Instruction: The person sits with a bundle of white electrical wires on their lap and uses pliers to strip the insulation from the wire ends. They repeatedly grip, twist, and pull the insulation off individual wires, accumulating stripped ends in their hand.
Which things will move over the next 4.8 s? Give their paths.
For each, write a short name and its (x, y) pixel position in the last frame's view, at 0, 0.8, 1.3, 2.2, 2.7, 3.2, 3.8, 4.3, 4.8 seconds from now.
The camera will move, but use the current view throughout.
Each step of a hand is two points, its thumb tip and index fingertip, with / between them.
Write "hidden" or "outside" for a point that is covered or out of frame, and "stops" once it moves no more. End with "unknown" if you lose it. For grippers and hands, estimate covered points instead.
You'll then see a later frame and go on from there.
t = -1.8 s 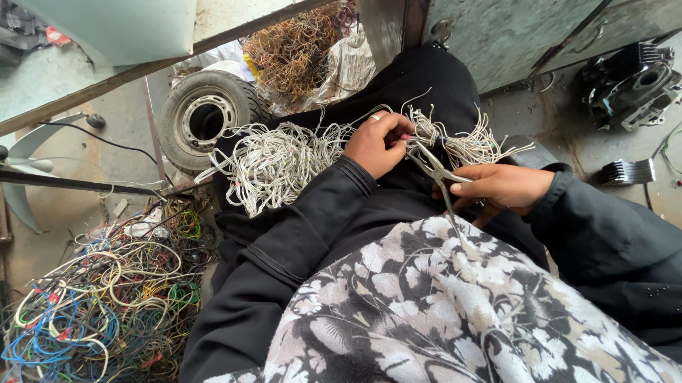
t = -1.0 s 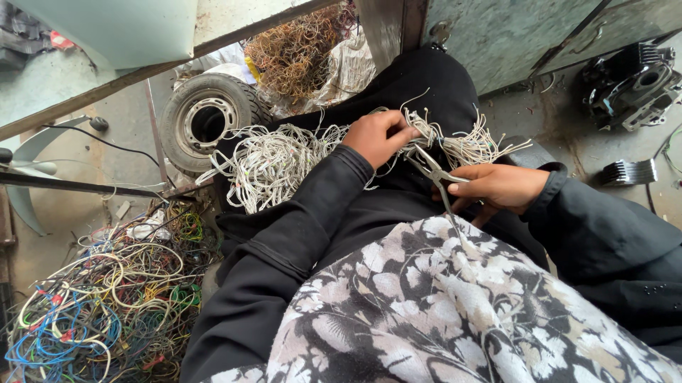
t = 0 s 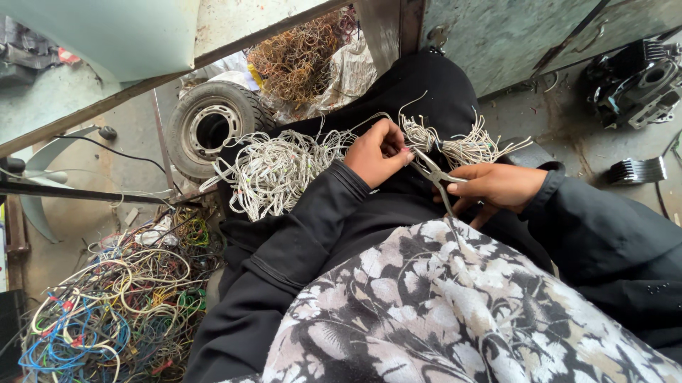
metal pliers: (436, 174) (431, 172) (432, 170) (426, 161) (426, 164) (426, 165) (425, 166) (430, 166) (424, 167)
bundle of white wires: (425, 136) (433, 149) stops
left hand: (411, 151)/(399, 140) (418, 170)/(423, 161) (415, 166)/(421, 152) (413, 164)/(412, 155) (411, 163)/(410, 157) (406, 161)/(408, 154) (412, 171)/(415, 165) (410, 170)/(419, 164) (413, 167)/(413, 159)
right hand: (452, 186)/(437, 191) (449, 183)/(432, 188) (439, 184)/(428, 183) (424, 180)/(424, 184) (430, 183)/(419, 178) (447, 201)/(415, 176) (434, 194)/(413, 178) (419, 185)/(430, 196) (426, 184)/(410, 181)

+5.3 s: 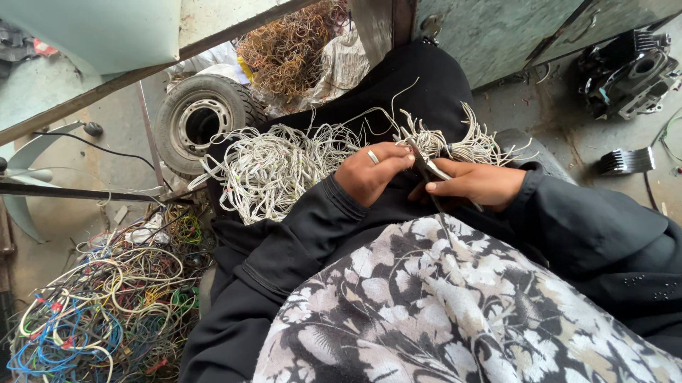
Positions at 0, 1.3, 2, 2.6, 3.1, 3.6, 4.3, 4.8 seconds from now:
bundle of white wires: (428, 143) (427, 140) (427, 136) (427, 139) (427, 138) (420, 144) (422, 146) (413, 146)
left hand: (398, 164)/(409, 157) (411, 161)/(408, 151) (407, 160)/(407, 147) (410, 163)/(409, 151) (410, 160)/(409, 149) (397, 147)/(391, 144) (403, 151)/(396, 151) (392, 143)/(390, 147)
right hand: (431, 185)/(415, 183) (431, 181)/(412, 177) (432, 174)/(424, 169) (430, 176)/(428, 177) (420, 181)/(429, 188) (435, 186)/(415, 177) (435, 185)/(420, 178) (444, 194)/(431, 192)

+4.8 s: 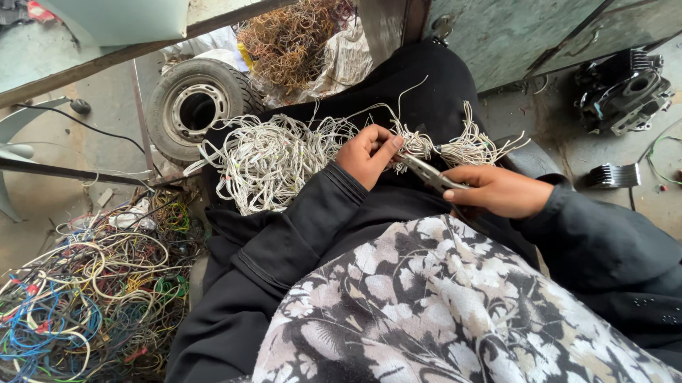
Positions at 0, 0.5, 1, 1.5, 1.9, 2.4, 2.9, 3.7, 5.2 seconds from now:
metal pliers: (428, 173) (426, 169) (428, 168) (426, 166) (426, 163) (430, 164) (432, 162) (421, 164) (428, 146)
bundle of white wires: (419, 145) (416, 146) (421, 145) (430, 145) (430, 142) (440, 145) (440, 142) (426, 145) (416, 136)
left hand: (399, 140)/(395, 144) (399, 143)/(390, 150) (407, 150)/(394, 154) (415, 162)/(413, 159) (415, 162)/(415, 157) (422, 166)/(422, 158) (428, 165)/(424, 156) (409, 161)/(410, 152) (330, 82)/(330, 70)
right hand: (446, 194)/(433, 192) (445, 190)/(430, 190) (441, 186)/(429, 178) (439, 182)/(421, 172) (436, 174)/(420, 160) (415, 187)/(417, 198) (416, 183)/(417, 192) (428, 184)/(414, 174) (432, 164)/(413, 160)

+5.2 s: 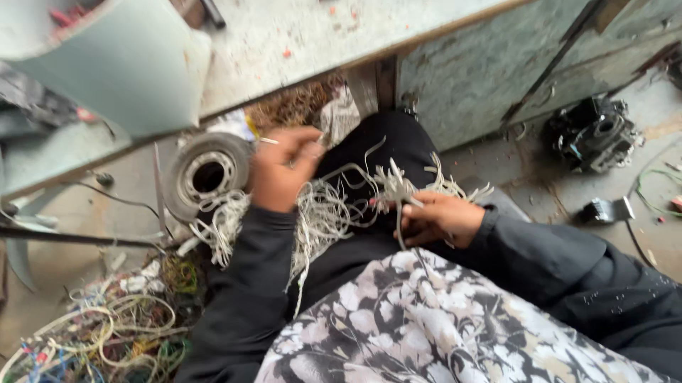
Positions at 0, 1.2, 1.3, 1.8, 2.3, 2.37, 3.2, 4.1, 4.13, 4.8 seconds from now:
metal pliers: (403, 194) (417, 168) (417, 163) (418, 167) (400, 203) (400, 203) (402, 198) (402, 188) (403, 186) (403, 193)
left hand: (311, 148)/(310, 139) (373, 203)/(370, 193) (381, 215)/(372, 193) (371, 207)/(373, 201) (369, 200)/(367, 194) (368, 198)/(367, 192) (372, 206)/(370, 199) (369, 208)/(381, 199) (367, 209)/(381, 200) (369, 201)/(367, 190)
right hand: (407, 209)/(392, 207) (420, 180)/(402, 182) (422, 177)/(403, 179) (421, 179)/(403, 182) (405, 213)/(395, 216) (405, 214)/(399, 217) (406, 211)/(402, 214) (411, 198)/(396, 204) (412, 196)/(397, 201) (410, 203)/(395, 206)

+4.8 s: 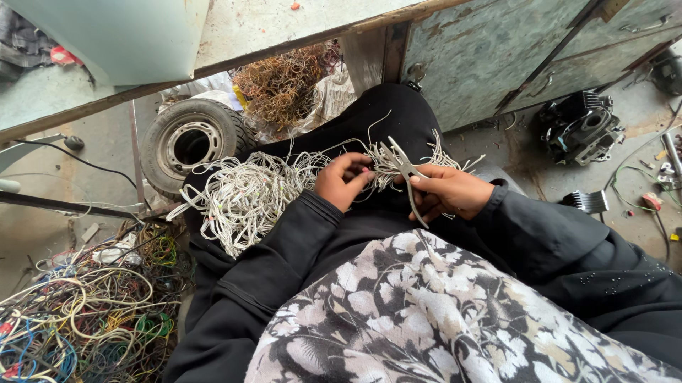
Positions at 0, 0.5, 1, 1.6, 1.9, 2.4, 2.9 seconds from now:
metal pliers: (406, 168) (401, 187) (400, 190) (400, 181) (389, 190) (386, 184) (386, 184)
bundle of white wires: (388, 165) (389, 165) (388, 166) (381, 174) (383, 173) (382, 171) (371, 172)
left hand: (371, 175)/(370, 163) (364, 165)/(364, 159) (359, 164)/(360, 158) (362, 169)/(364, 162) (361, 176)/(364, 162) (363, 178)/(364, 166) (356, 181)/(354, 165)
right hand: (415, 178)/(398, 181) (411, 196)/(400, 196) (409, 200)/(397, 197) (410, 193)/(397, 186) (408, 212)/(397, 183) (486, 88)/(482, 74) outside

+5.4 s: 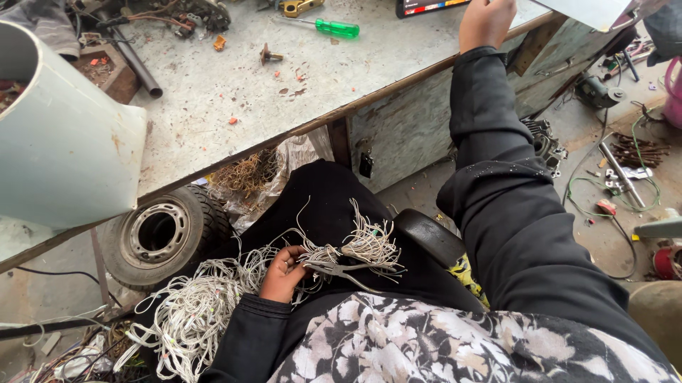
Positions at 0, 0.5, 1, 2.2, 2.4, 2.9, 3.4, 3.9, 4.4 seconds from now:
metal pliers: (335, 270) (335, 270) (335, 270) (330, 262) (322, 263) (321, 267) (334, 249) (331, 260) (334, 257)
bundle of white wires: (323, 256) (328, 257) (327, 254) (320, 246) (328, 244) (323, 242) (317, 256) stops
left hand: (306, 263)/(307, 251) (311, 260)/(311, 248) (313, 262)/(313, 251) (305, 250)/(307, 241) (304, 251)/(308, 242) (301, 249)/(302, 241) (301, 258)/(301, 251) (299, 254)/(297, 247) (300, 250)/(300, 239)

